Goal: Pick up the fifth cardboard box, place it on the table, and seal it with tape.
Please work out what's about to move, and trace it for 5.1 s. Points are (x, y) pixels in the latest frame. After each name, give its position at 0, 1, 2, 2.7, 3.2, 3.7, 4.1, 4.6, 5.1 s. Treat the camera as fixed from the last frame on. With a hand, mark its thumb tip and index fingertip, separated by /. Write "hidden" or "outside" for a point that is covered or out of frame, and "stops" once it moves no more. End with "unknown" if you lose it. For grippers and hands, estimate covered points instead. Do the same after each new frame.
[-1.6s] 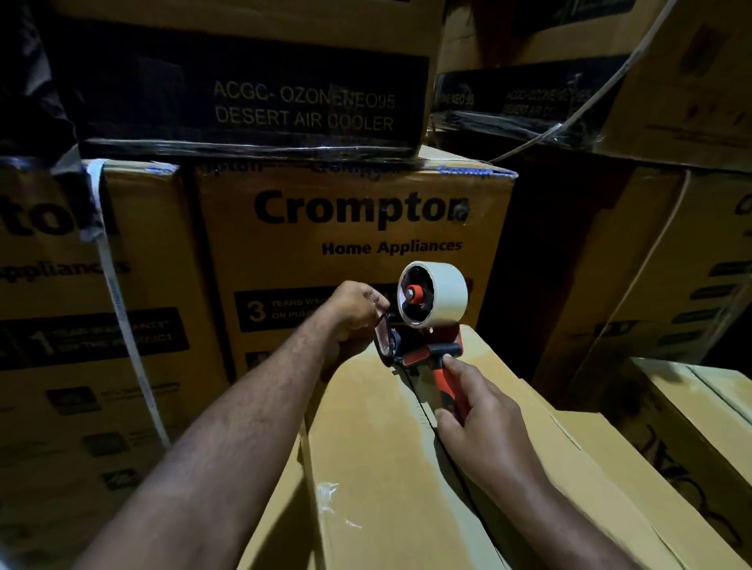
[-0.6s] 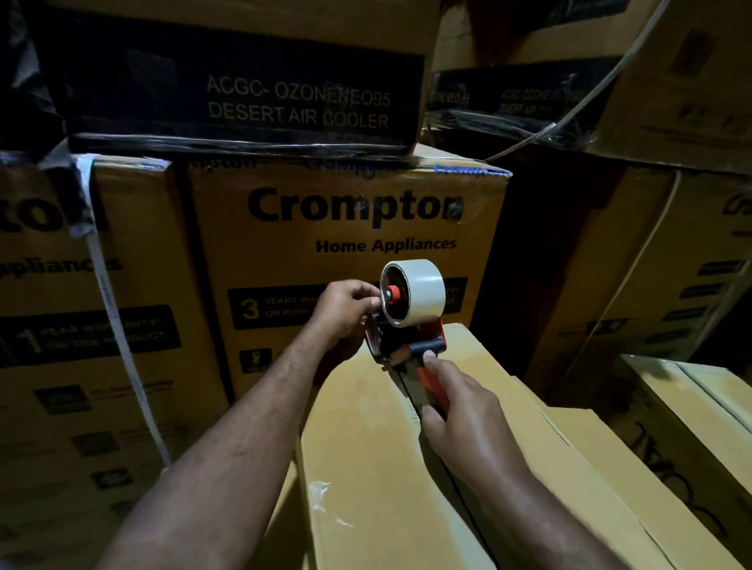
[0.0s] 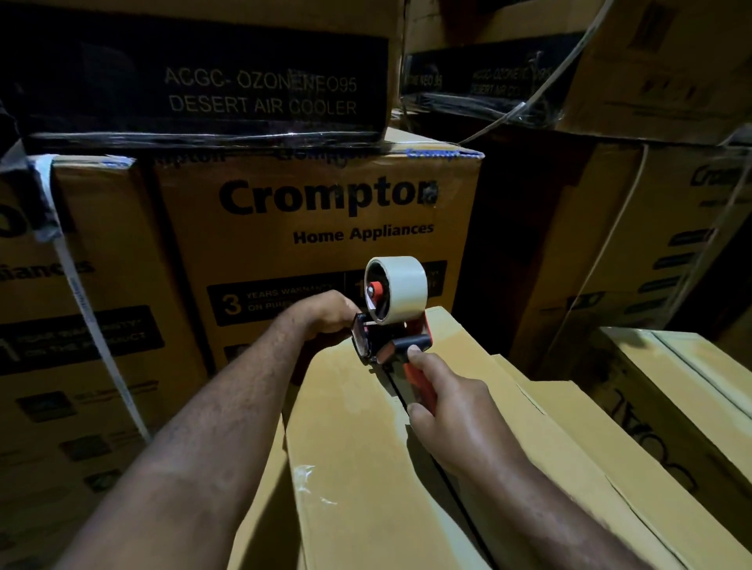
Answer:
red and black tape dispenser with tape roll: (395, 323) (441, 393) (549, 548) outside outside outside hidden hidden hidden
left hand: (359, 329)/(357, 335) (399, 374)/(409, 338) (418, 371)/(411, 336) (456, 438)/(446, 382) (458, 442)/(441, 383) outside/(503, 501) outside/(507, 483) outside outside
right hand: (416, 394)/(413, 335) (483, 490)/(464, 403) outside/(593, 569) outside outside outside unknown

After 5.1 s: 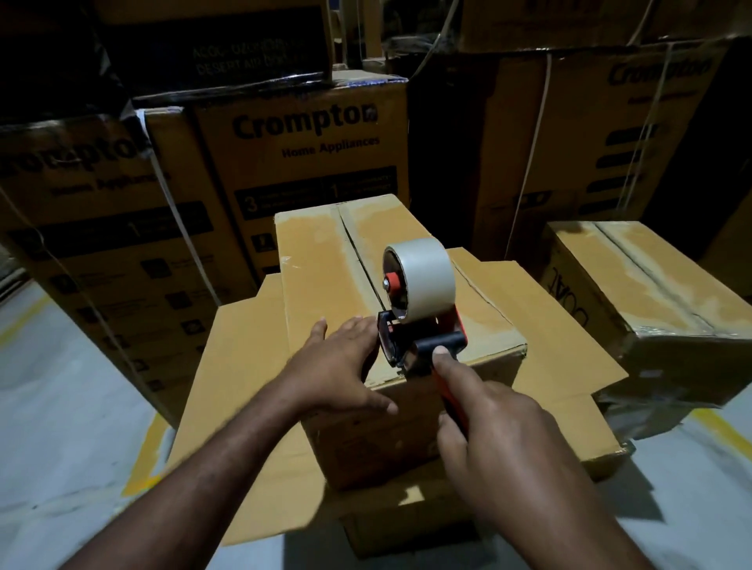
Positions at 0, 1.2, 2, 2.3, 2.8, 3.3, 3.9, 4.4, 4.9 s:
red and black tape dispenser with tape roll: (421, 322) (428, 315) (443, 349) (434, 350) (434, 348) (443, 352) (489, 291) (472, 246) (299, 224)
brown boAt cardboard box: (378, 327) (378, 327) (378, 327) (378, 327) (378, 327) (378, 327) (378, 327) (376, 307) (343, 272)
left hand: (398, 406)/(386, 310) (385, 337)/(392, 291) (399, 334)/(410, 313) (398, 340)/(408, 321) (402, 339)/(412, 310) (414, 333)/(432, 304) (412, 316)/(405, 291) (359, 338)/(369, 322) (242, 247)/(268, 272)
right hand: (433, 397)/(439, 317) (442, 386)/(449, 314) (451, 439)/(465, 365) (442, 435)/(452, 364) (429, 433)/(442, 372) (436, 424)/(450, 367) (491, 363)/(503, 296) (479, 334)/(494, 259) (332, 306)/(323, 239)

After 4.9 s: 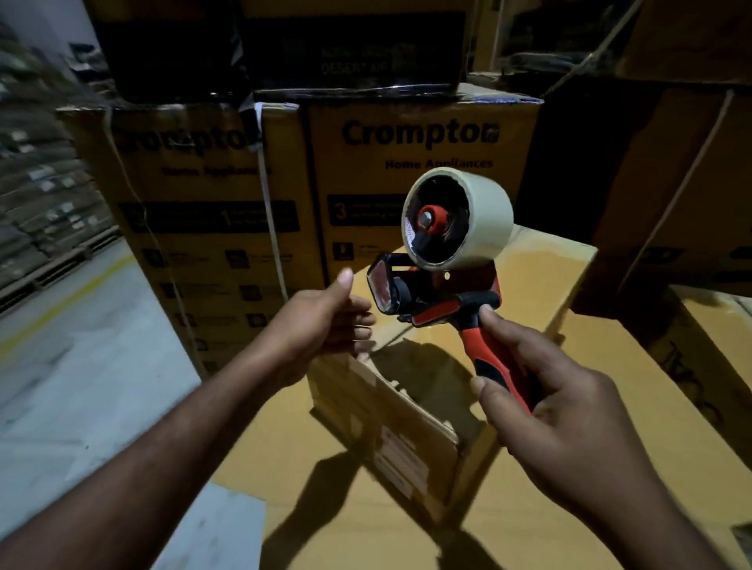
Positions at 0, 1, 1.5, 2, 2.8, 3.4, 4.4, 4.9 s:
red and black tape dispenser with tape roll: (450, 280) (384, 260) (367, 261) (356, 269) (348, 302) (342, 303) (339, 304) (379, 338)
left hand: (352, 277)/(370, 307) (336, 279)/(338, 289) (314, 261)/(336, 291) (311, 309)/(316, 305) (287, 303)/(286, 306) (286, 312)/(288, 309) (332, 324)/(317, 327) (319, 319)/(313, 325)
right hand: (474, 395)/(482, 307) (440, 344)/(428, 277) (427, 350)/(416, 280) (414, 350)/(403, 281) (398, 388)/(381, 322) (390, 387)/(374, 312) (382, 366)/(357, 303) (427, 406)/(402, 328)

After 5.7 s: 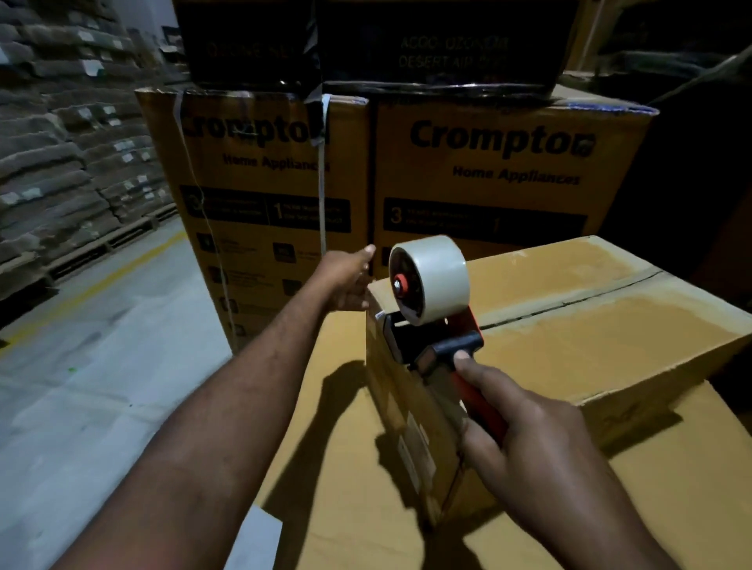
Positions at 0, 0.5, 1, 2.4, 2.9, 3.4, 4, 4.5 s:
red and black tape dispenser with tape roll: (431, 326) (421, 327) (464, 393) (525, 507) (539, 521) outside outside (660, 517)
brown boAt cardboard box: (535, 350) (535, 350) (535, 350) (535, 350) (535, 350) (535, 350) (535, 350) (558, 375)
right hand: (450, 416)/(445, 339) (440, 414)/(435, 333) (502, 506)/(490, 401) outside/(548, 560) outside/(570, 569) outside outside outside/(751, 561)

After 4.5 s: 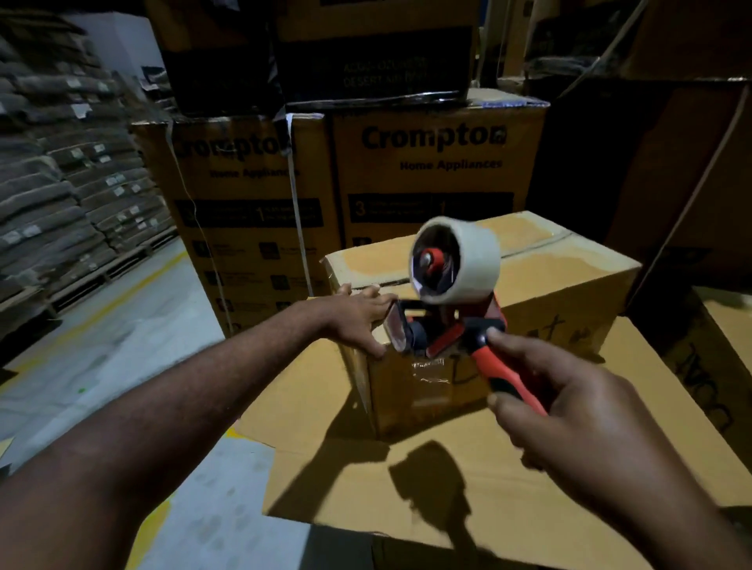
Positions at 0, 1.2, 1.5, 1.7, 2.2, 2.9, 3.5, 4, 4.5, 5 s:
red and black tape dispenser with tape roll: (452, 308) (372, 228) (383, 223) (386, 224) (380, 230) (452, 217) (586, 194) (638, 204) (650, 219) (628, 226)
brown boAt cardboard box: (482, 308) (479, 313) (449, 315) stops
left hand: (387, 352)/(401, 303) (329, 243)/(337, 256) (326, 252)/(350, 277) (302, 283)/(313, 293) (341, 306)/(322, 285) (372, 227)/(383, 252) (502, 241)/(516, 258) (547, 241)/(555, 241) (580, 243)/(590, 238) (571, 234)/(578, 227)
right hand: (485, 398)/(491, 317) (376, 278)/(386, 243) (383, 272)/(397, 238) (384, 271)/(397, 238) (376, 273)/(391, 242) (451, 266)/(467, 228) (574, 256)/(604, 212) (623, 271)/(659, 225) (659, 288)/(681, 241) (627, 276)/(651, 243)

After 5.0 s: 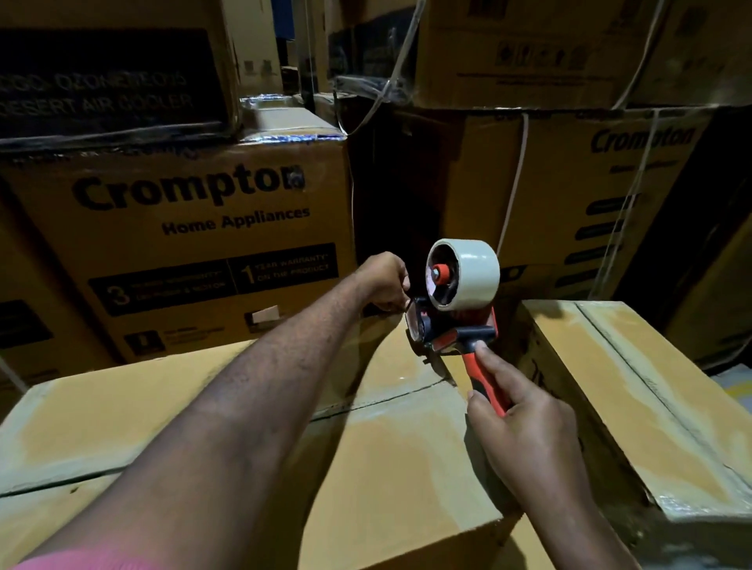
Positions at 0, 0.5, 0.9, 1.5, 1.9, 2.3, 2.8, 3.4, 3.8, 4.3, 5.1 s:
red and black tape dispenser with tape roll: (456, 315) (455, 318) (461, 317) (474, 327) (493, 358) (500, 369) (508, 376) (560, 453) (562, 449) (648, 549) outside
left hand: (403, 298)/(408, 290) (405, 304)/(412, 308) (418, 291)/(415, 290) (423, 311)/(421, 314) (428, 315)/(422, 315) (433, 314)/(418, 285) (456, 342)/(442, 309) (486, 354)/(464, 311) (493, 399)/(487, 356) (481, 384)/(480, 357) (543, 462)/(531, 434)
right hand: (469, 391)/(486, 339) (470, 393)/(483, 339) (478, 382)/(489, 332) (499, 396)/(500, 339) (528, 447)/(526, 374) (535, 459)/(533, 381) (545, 474)/(542, 393) outside/(609, 481) outside/(611, 473) outside outside

